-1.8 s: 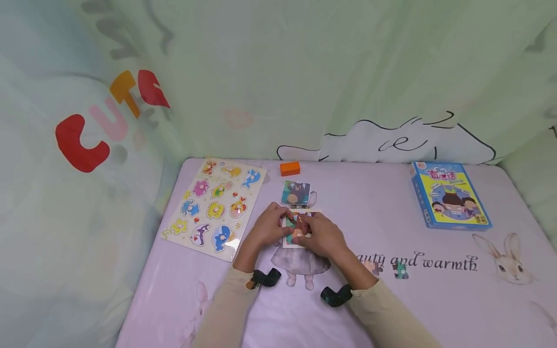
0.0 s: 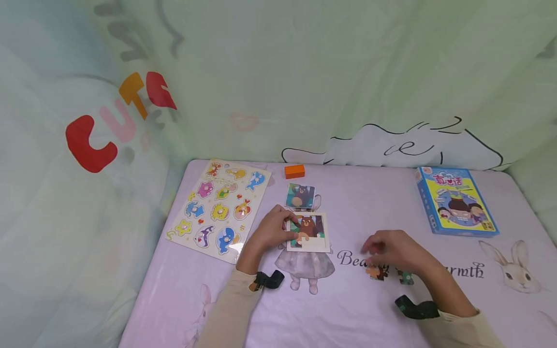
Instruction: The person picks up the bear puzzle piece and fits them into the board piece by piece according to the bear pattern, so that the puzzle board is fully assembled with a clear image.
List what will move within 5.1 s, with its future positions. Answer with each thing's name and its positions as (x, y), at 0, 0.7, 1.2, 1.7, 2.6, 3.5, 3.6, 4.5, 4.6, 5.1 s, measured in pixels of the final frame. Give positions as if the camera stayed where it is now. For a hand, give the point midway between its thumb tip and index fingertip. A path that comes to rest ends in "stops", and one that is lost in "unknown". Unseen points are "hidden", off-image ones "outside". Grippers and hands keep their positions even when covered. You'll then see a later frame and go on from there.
brown and orange puzzle piece: (377, 273) (370, 259) (366, 259) (343, 250) (314, 244) (310, 243) stops
right hand: (375, 259) (379, 257) (378, 257) (357, 247) (333, 241) (331, 241) (331, 242) (326, 241) stops

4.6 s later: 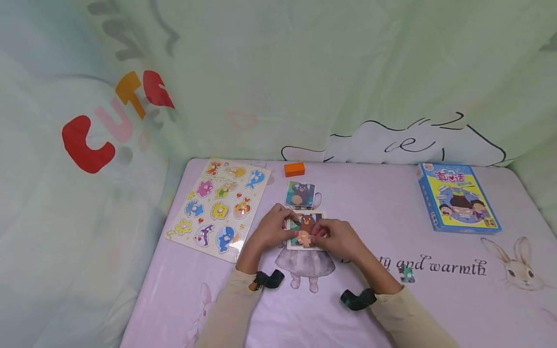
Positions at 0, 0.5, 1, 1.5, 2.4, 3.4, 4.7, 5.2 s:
right hand: (326, 238) (326, 236) (325, 237) (328, 236) (329, 237) (328, 237) (344, 231) (389, 251)

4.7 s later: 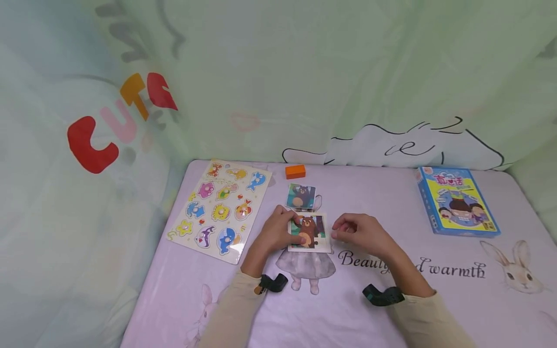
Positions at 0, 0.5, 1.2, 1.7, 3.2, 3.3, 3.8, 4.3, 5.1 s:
teal and dark puzzle piece: (407, 277) (407, 277) (401, 263) (402, 260) (346, 240) (340, 239) (322, 236) stops
right hand: (345, 233) (390, 253) (409, 257) (408, 257) (360, 234) (355, 233) (337, 232) (334, 235) (337, 236)

